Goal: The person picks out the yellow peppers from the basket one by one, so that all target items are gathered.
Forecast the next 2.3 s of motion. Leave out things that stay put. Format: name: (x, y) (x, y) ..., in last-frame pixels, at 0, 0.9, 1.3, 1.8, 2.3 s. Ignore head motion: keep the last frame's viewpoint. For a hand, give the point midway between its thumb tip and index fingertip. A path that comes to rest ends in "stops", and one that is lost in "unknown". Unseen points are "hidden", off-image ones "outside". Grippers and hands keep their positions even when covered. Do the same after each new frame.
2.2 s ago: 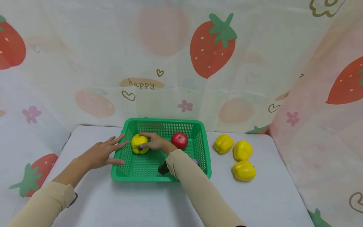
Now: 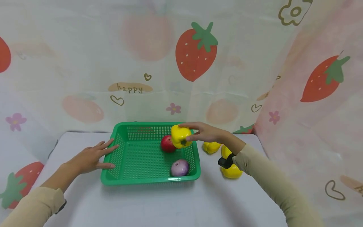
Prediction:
yellow bell pepper: (181, 136) (212, 148) (211, 159) (208, 163) (209, 164)
right hand: (180, 131) (209, 144) (208, 152) (204, 157) (205, 158)

